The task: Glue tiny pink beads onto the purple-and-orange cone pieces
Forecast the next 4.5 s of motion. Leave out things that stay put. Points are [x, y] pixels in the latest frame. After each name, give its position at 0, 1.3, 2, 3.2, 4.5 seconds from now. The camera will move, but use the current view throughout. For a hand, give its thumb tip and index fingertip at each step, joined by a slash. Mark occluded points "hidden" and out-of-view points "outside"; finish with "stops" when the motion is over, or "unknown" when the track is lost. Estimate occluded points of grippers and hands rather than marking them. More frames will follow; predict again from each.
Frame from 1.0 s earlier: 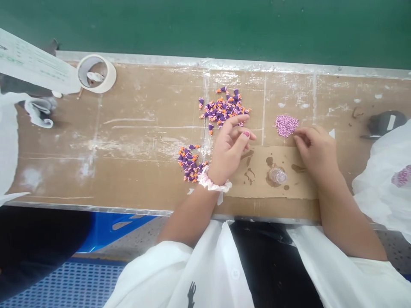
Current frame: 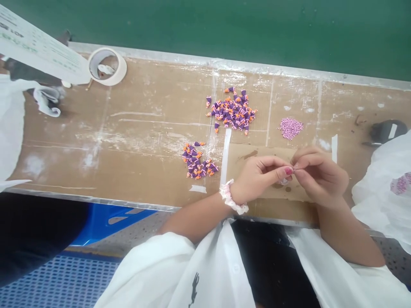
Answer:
purple-and-orange cone piece: [290, 169] [289, 178] [272, 154] [228, 162] [213, 169]
left hand: [298, 171]/[291, 176] [289, 178]/[291, 183] [274, 154]/[273, 159] [227, 164]/[230, 164] [208, 173]/[210, 172]
right hand: [292, 172]/[295, 174] [295, 176]/[298, 167] [292, 176]/[285, 166] [290, 178]/[288, 175] [289, 176]/[297, 181]

